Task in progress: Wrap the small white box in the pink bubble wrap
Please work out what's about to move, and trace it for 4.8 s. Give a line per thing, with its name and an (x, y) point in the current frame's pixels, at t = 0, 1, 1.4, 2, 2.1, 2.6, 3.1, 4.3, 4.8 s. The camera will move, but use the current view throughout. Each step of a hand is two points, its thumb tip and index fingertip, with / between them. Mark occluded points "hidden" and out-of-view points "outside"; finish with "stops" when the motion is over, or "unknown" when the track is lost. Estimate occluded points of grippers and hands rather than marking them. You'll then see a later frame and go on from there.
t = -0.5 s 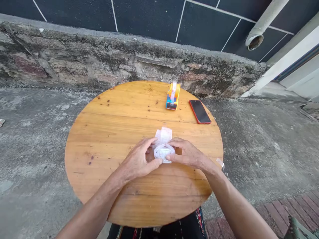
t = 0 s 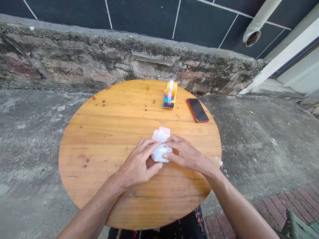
left hand: (160, 162)/(164, 144) (158, 148)/(163, 147) (159, 157)/(164, 142) (160, 144)/(160, 138) (161, 148)/(161, 139) (159, 154)/(161, 144) (159, 157)/(160, 147) (161, 146)/(159, 143) (161, 141)/(160, 142)
right hand: (165, 155)/(162, 152) (162, 161)/(159, 147) (162, 159)/(158, 145) (161, 150)/(156, 143) (161, 151)/(157, 143) (163, 158)/(160, 145) (168, 133)/(163, 134) (162, 133)/(158, 135) (167, 127)/(163, 128)

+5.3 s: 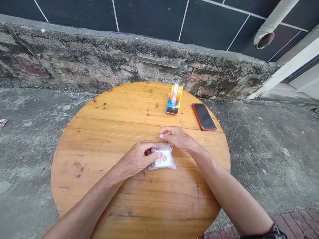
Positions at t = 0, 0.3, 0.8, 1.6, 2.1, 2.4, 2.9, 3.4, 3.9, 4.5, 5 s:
left hand: (161, 153)/(161, 152) (160, 154)/(162, 152) (161, 154)/(159, 150) (161, 153)/(157, 146) (162, 153)/(162, 144) (162, 152)/(164, 151) (161, 156)/(166, 153) (160, 154)/(166, 149) (161, 153)/(166, 149) (162, 153)/(167, 149) (163, 155)/(164, 147)
right hand: (160, 137)/(160, 138) (161, 142)/(160, 143) (167, 142)/(165, 134) (165, 142)/(165, 145) (166, 146)/(164, 151) (165, 148)/(164, 154) (167, 152)/(163, 157) (169, 154)/(164, 159) (168, 154)/(164, 158) (171, 155)/(163, 159) (179, 140)/(171, 141)

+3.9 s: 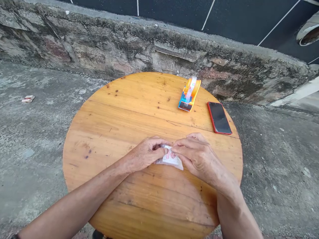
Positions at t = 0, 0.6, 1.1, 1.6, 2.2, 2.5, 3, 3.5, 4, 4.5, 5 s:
left hand: (168, 150)/(175, 146) (170, 150)/(175, 147) (171, 152)/(172, 144) (168, 153)/(170, 144) (168, 153)/(171, 145) (168, 154)/(171, 145) (167, 156)/(169, 143) (167, 157)/(170, 146) (167, 157)/(170, 143) (167, 158)/(171, 146) (167, 158)/(172, 147)
right hand: (177, 152)/(171, 155) (179, 153)/(171, 156) (189, 140)/(181, 139) (186, 149)/(176, 142) (181, 150)/(175, 145) (185, 150)/(179, 140) (185, 155)/(176, 143) (182, 151)/(178, 145) (185, 156)/(180, 146) (183, 154)/(179, 152) (186, 152)/(181, 145)

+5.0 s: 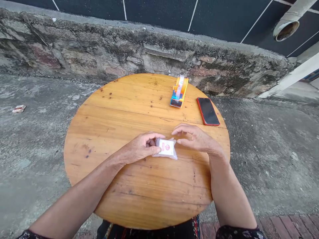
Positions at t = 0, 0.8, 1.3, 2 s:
right hand: (177, 142)/(172, 137) (176, 154)/(168, 140) (169, 164)/(167, 142) (167, 158)/(169, 138)

